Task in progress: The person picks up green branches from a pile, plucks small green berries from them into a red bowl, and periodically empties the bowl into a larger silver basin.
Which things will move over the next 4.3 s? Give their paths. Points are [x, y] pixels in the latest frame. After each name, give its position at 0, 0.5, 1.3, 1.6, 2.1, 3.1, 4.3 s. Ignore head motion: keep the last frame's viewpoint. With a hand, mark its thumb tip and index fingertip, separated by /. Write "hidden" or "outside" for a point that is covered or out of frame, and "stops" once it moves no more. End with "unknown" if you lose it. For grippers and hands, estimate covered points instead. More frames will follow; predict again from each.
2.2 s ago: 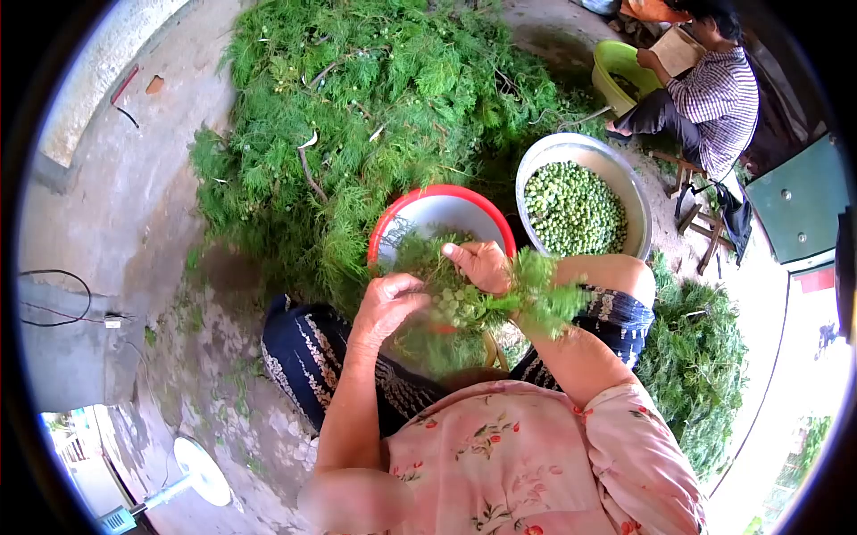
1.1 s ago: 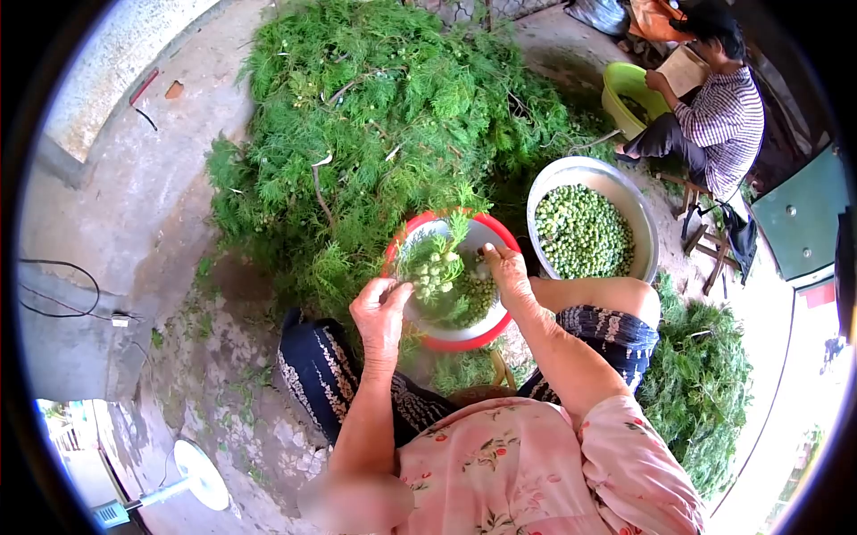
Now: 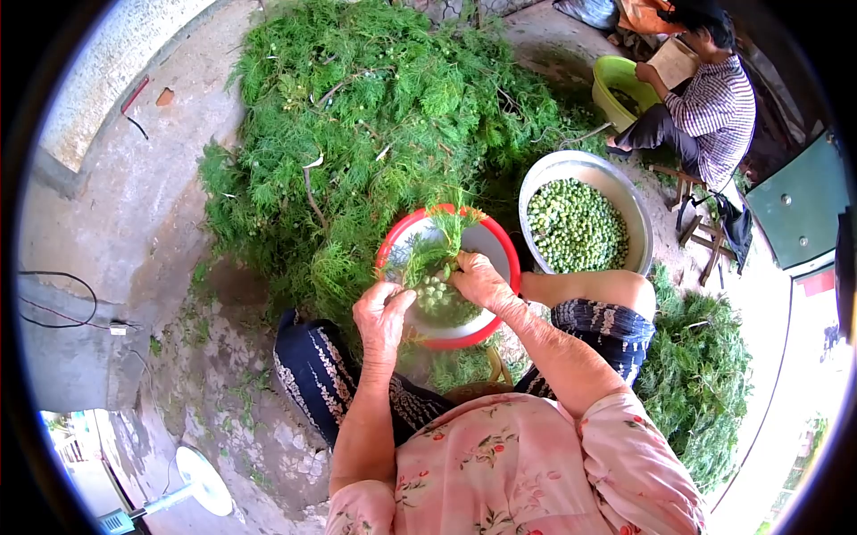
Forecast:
leafy green cypress branch: [428, 265] [429, 266] [433, 265] [432, 263] [412, 252] [414, 130] [420, 122]
left hand: [408, 294]/[400, 291] [405, 296]/[399, 295] [404, 294]/[398, 292] [403, 294]/[397, 292] [381, 288]/[381, 282] [388, 160]/[386, 150] [388, 142]/[399, 146]
right hand: [445, 275]/[452, 269] [460, 268]/[449, 254] [453, 260]/[456, 257] [448, 274]/[452, 262] [481, 261]/[479, 241] [432, 163]/[440, 151] [429, 129]/[427, 126]

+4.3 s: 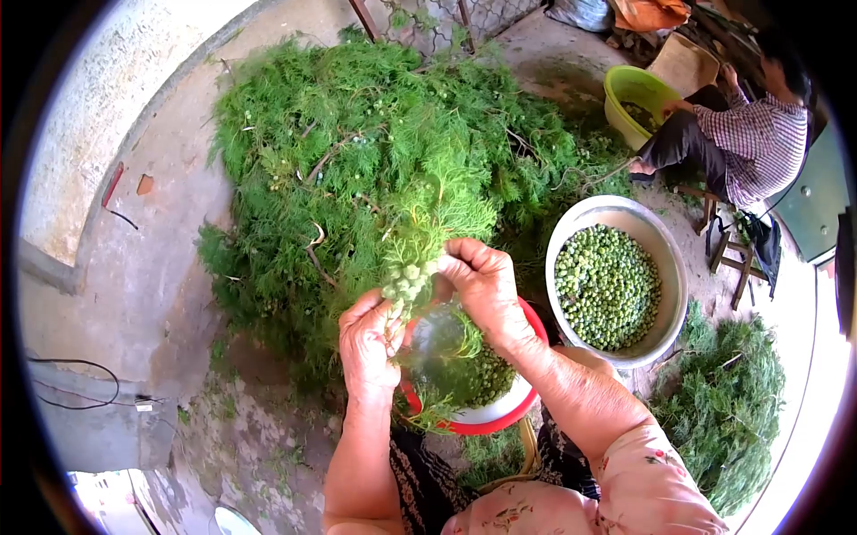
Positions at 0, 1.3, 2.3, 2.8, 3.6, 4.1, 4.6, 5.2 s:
leafy green cypress branch: [422, 254] [415, 254] [431, 267] [363, 287] [429, 279] [429, 305] [468, 287] [491, 297]
left hand: [385, 294]/[400, 291] [390, 298]/[397, 299] [384, 326]/[394, 318] [334, 342]/[334, 339] [401, 324]/[404, 332] [428, 324]/[427, 339] [451, 330]/[449, 344] [462, 336]/[465, 338]
right hand: [435, 262]/[433, 256] [417, 310]/[410, 311] [441, 271]/[446, 271] [461, 333]/[454, 318] [433, 339]/[443, 268] [437, 329]/[441, 277] [474, 311]/[472, 297] [460, 312]/[485, 308]

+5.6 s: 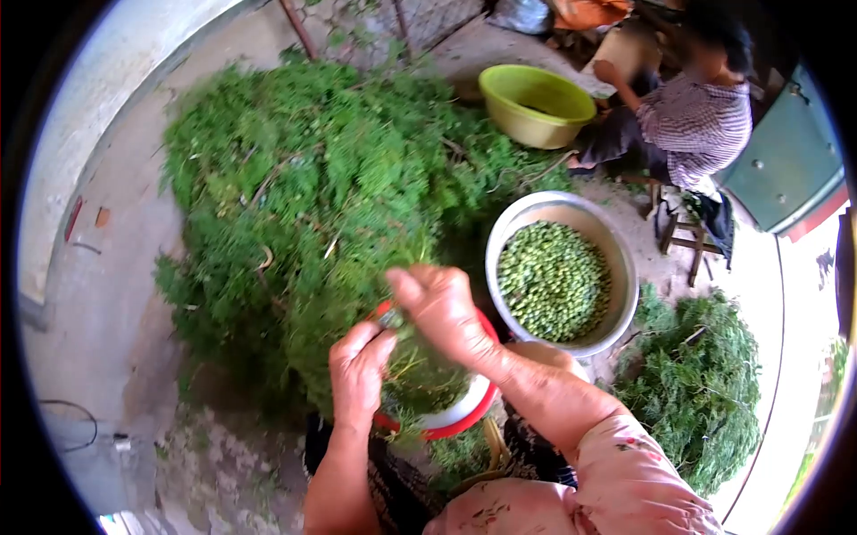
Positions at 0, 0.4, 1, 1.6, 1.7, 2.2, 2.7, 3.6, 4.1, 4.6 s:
leafy green cypress branch: [395, 310] [384, 319] [398, 318] [396, 327] [396, 330] [366, 317] [359, 311] [387, 318] [389, 328] [395, 330]
left hand: [390, 332]/[393, 338] [384, 338]/[387, 344] [394, 344]/[394, 349] [398, 357]/[397, 360] [399, 359]/[398, 362] [324, 361]/[333, 357] [329, 354]/[335, 354] [375, 345]/[374, 343] [384, 350]/[379, 348] [384, 357]/[382, 345]
right hand: [393, 276]/[408, 298] [412, 244]/[408, 278] [441, 244]/[433, 266] [440, 256]/[433, 275] [439, 257]/[433, 277] [442, 280]/[442, 293] [411, 324]/[407, 305] [401, 353]/[408, 316] [404, 360]/[419, 335] [397, 370]/[428, 338]

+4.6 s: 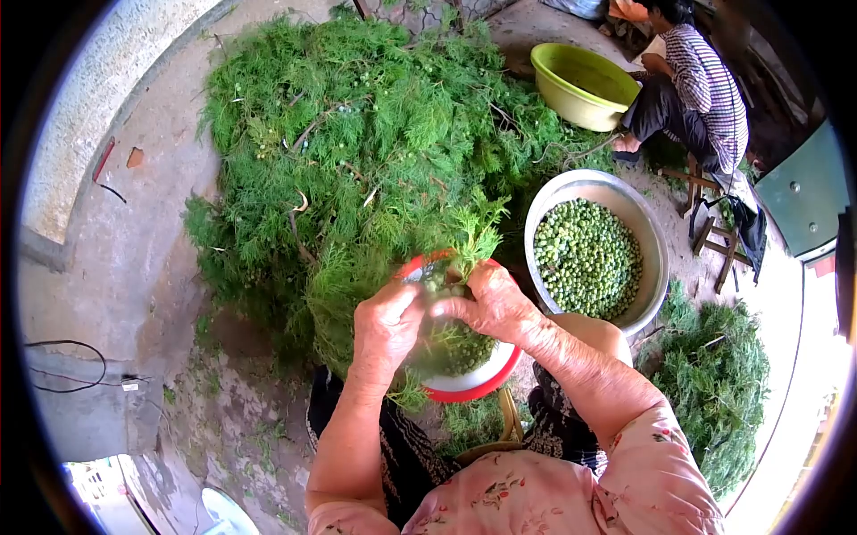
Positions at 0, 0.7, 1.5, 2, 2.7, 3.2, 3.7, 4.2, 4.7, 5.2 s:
leafy green cypress branch: [435, 274] [433, 278] [419, 260] [421, 273] [418, 272] [439, 261] [435, 253] [428, 252] [413, 248] [313, 244]
left hand: [419, 300]/[419, 288] [411, 289]/[406, 282] [399, 283]/[398, 275] [430, 294]/[431, 287] [413, 289]/[411, 282] [424, 286]/[424, 284] [427, 284]/[423, 281] [428, 288]/[425, 285] [402, 280]/[403, 276] [284, 277]/[293, 274]
right hand: [432, 314]/[466, 288] [440, 302]/[451, 314] [457, 335]/[461, 329] [445, 319]/[436, 269] [461, 272]/[458, 263] [449, 284]/[454, 261] [428, 286]/[458, 263] [429, 281]/[446, 261] [438, 293]/[448, 282] [455, 292]/[446, 283]

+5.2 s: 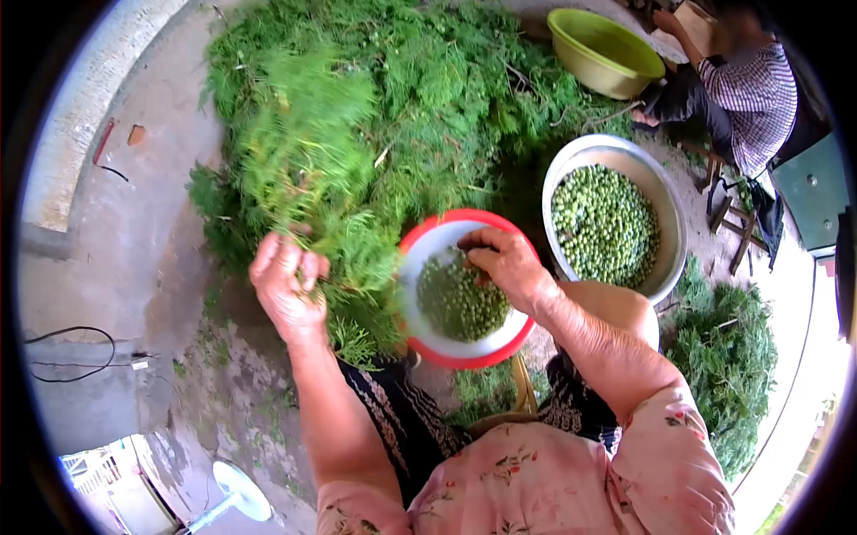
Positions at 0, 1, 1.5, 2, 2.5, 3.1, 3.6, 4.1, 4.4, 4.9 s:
leafy green cypress branch: [319, 201] [196, 320] [219, 403] [269, 314] [381, 182] [441, 141] [511, 125] [771, 279] [768, 394] [731, 384]
left hand: [286, 237]/[296, 234] [116, 414]/[113, 399] [127, 500]/[127, 496] [110, 396]/[119, 393] [192, 341]/[235, 296] [425, 334]/[424, 312] [404, 299]/[412, 286] [378, 255]/[385, 239] [385, 254]/[391, 238] [370, 244]/[384, 242]
right hand: [471, 253]/[462, 243] [470, 266]/[465, 254] [441, 290]/[420, 258] [507, 247]/[502, 230] [653, 240]/[660, 233] [671, 284]/[671, 276] [672, 322]/[684, 316] [737, 409]/[727, 415] [759, 416]/[758, 416] [704, 290]/[700, 281]

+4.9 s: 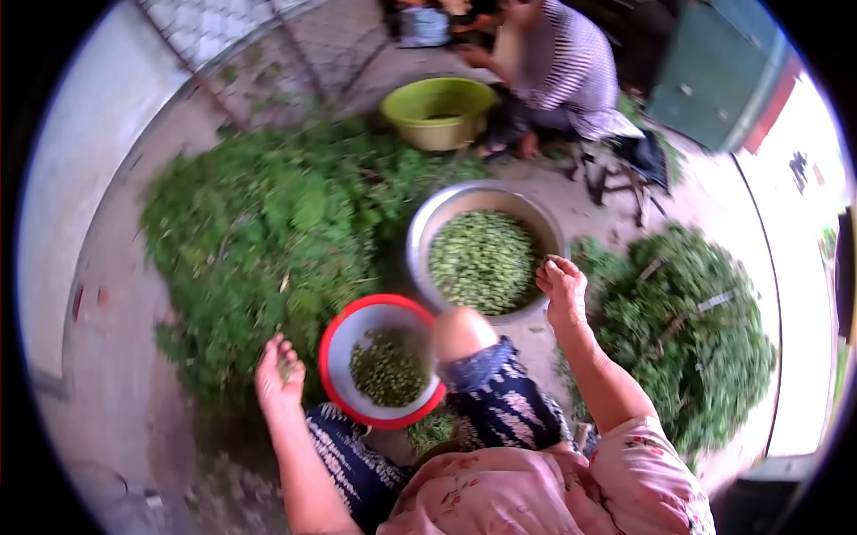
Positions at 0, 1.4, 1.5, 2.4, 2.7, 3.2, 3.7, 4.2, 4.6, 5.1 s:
left hand: [267, 339]/[276, 336] [251, 300]/[272, 290] [262, 300]/[278, 294] [314, 314]/[311, 307] [291, 310]/[287, 305] [270, 312]/[265, 311] [258, 305]/[253, 301] [277, 302]/[277, 307] [277, 312]/[275, 309] [266, 305]/[264, 309]
right hand: [548, 262]/[545, 256] [284, 319]/[284, 318] [290, 329]/[291, 328] [317, 354]/[318, 349] [273, 364]/[274, 354] [288, 324]/[283, 324] [282, 330]/[279, 328] [307, 346]/[308, 349] [310, 360]/[305, 357] [254, 322]/[252, 314]

